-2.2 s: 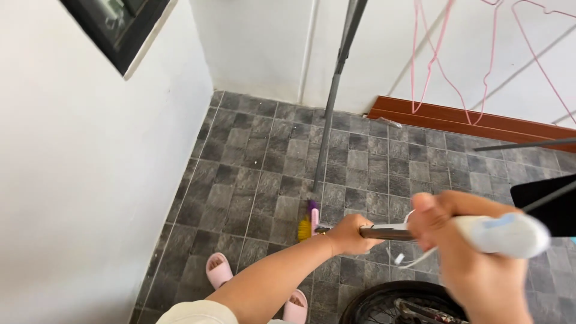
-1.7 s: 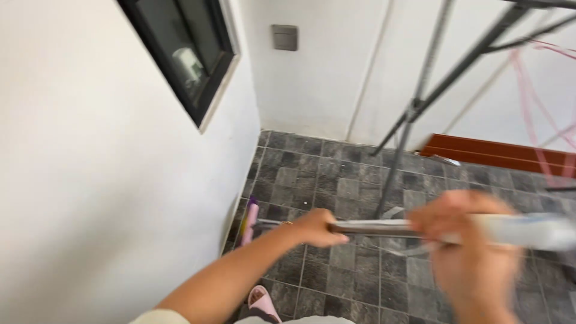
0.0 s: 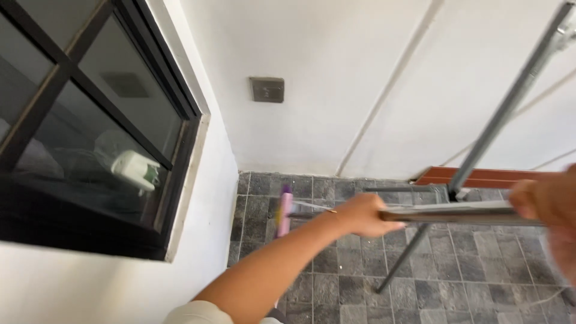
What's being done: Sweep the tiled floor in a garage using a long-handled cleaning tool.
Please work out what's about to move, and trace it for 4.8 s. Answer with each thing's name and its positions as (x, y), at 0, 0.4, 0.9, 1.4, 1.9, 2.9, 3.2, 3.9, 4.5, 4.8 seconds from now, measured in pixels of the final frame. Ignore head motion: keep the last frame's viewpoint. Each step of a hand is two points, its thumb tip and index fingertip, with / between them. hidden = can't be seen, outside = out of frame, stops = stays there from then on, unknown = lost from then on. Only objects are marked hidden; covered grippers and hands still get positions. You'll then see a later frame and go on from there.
long-handled broom with pink and purple head: (405, 215) (371, 193) (440, 213) outside (397, 320) outside outside outside outside outside
left hand: (399, 226)/(383, 232) (354, 208)/(348, 211) (392, 228)/(382, 214) outside/(405, 322) (367, 299)/(367, 297) outside outside outside outside outside
right hand: (538, 154)/(529, 179) (417, 152)/(418, 177) (525, 194)/(504, 206) outside outside outside unknown

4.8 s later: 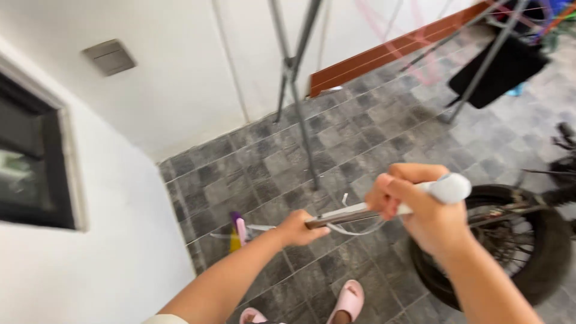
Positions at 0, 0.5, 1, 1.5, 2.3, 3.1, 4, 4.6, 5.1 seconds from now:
long-handled broom with pink and purple head: (333, 219) (547, 206) (517, 216) (566, 194) (463, 185) (546, 110) (556, 51) (530, 67) outside
left hand: (327, 233)/(317, 234) (513, 209)/(488, 215) (471, 228)/(456, 230) (536, 208)/(514, 207) (426, 209)/(408, 211) (534, 114)/(522, 117) (510, 86)/(500, 90) (485, 106)/(471, 109) outside
right hand: (387, 185)/(398, 211) outside outside outside outside unknown

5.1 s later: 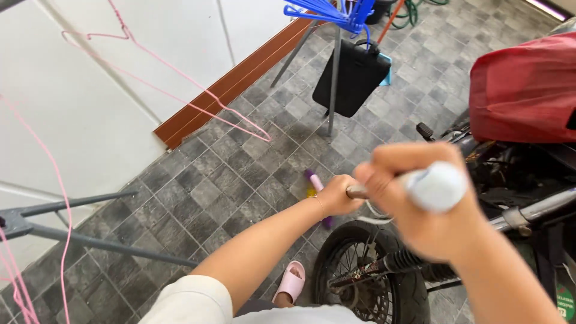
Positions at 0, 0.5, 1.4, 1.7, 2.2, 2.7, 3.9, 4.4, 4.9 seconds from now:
long-handled broom with pink and purple head: (355, 192) (306, 190) (394, 147) (288, 186) (371, 188) (335, 153) (361, 84) (311, 87) (346, 53)
left hand: (366, 201)/(365, 199) (303, 209)/(291, 208) (395, 158)/(385, 167) (270, 201)/(265, 202) (376, 188)/(374, 186) (323, 158)/(316, 158) (348, 88)/(345, 92) (298, 111)/(296, 111) (328, 81)/(325, 81)
right hand: (385, 160)/(395, 198) (381, 128)/(388, 160) (450, 152)/(470, 176) (352, 145)/(362, 163) (351, 174)/(361, 183) (433, 131)/(433, 144) unknown

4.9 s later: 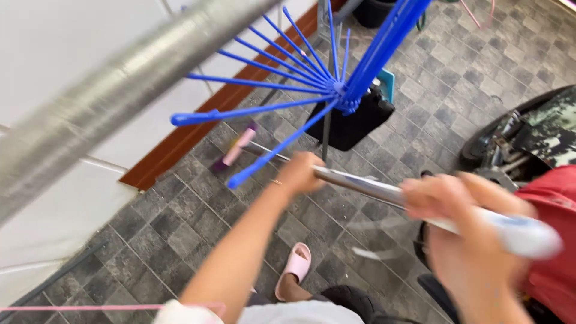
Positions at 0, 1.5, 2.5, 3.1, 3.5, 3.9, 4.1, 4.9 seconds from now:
long-handled broom with pink and purple head: (347, 181) (316, 179) (301, 154) (382, 191) (337, 180) (383, 251) (400, 268) (415, 281)
left hand: (323, 179)/(318, 177) (306, 174)/(297, 177) (299, 151)/(297, 149) (374, 182)/(362, 185) (330, 177)/(328, 174) (363, 244)/(367, 243) (377, 262)/(378, 260) (380, 264)/(380, 259)
right hand: (443, 189)/(428, 218) (374, 177)/(363, 201) (340, 160)/(332, 171) (510, 249)/(504, 265) (382, 210)/(366, 223) outside outside outside

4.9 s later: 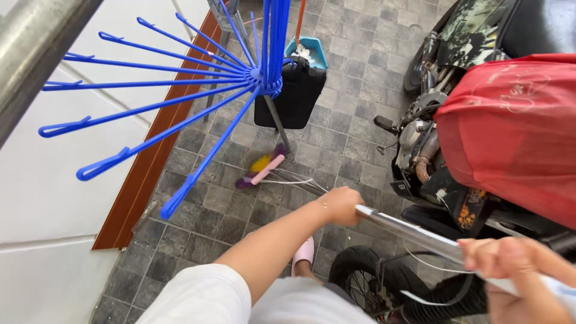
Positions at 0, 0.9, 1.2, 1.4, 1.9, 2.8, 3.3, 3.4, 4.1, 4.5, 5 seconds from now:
long-handled broom with pink and purple head: (383, 220) (414, 240) (373, 235) (263, 235) (355, 251) (297, 277) (370, 221) (365, 227) (445, 61) (428, 136) (445, 103)
left hand: (356, 217)/(355, 213) (390, 237)/(388, 233) (353, 235)/(352, 229) (251, 229)/(250, 228) (340, 233)/(335, 233) (294, 262)/(282, 264) (366, 181)/(356, 182) (366, 167)/(358, 168) (410, 124)/(390, 119) (409, 189)/(398, 187) (406, 133)/(394, 129)
right hand: (510, 246)/(488, 270) outside/(564, 316) (537, 289)/(522, 299) (332, 260)/(329, 268) (425, 300)/outside (343, 275)/(358, 304) (357, 267)/(391, 282) (352, 257)/(393, 270) outside outside/(509, 16) outside

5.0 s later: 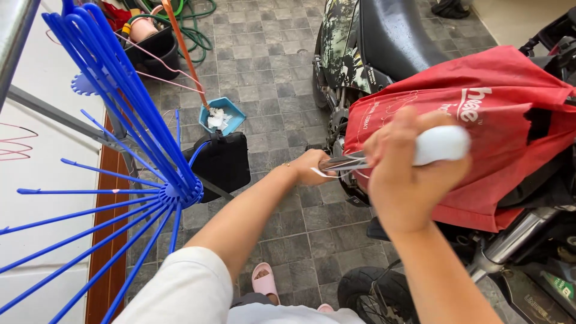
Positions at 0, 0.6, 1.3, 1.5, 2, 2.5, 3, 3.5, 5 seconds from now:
long-handled broom with pink and purple head: (347, 163) (340, 170) (298, 122) (282, 127) (307, 56) (311, 28) (312, 4) outside outside
left hand: (333, 176)/(322, 176) (331, 189)/(324, 186) (305, 153)/(301, 152) (291, 142)/(282, 142) (313, 80)/(304, 83) (316, 57)/(309, 61) (320, 22)/(315, 25) outside outside
right hand: (406, 110)/(402, 139) (372, 103)/(374, 129) (309, 17)/(315, 43) (284, 72)/(293, 99) (327, 21)/outside (353, 25)/outside outside outside outside

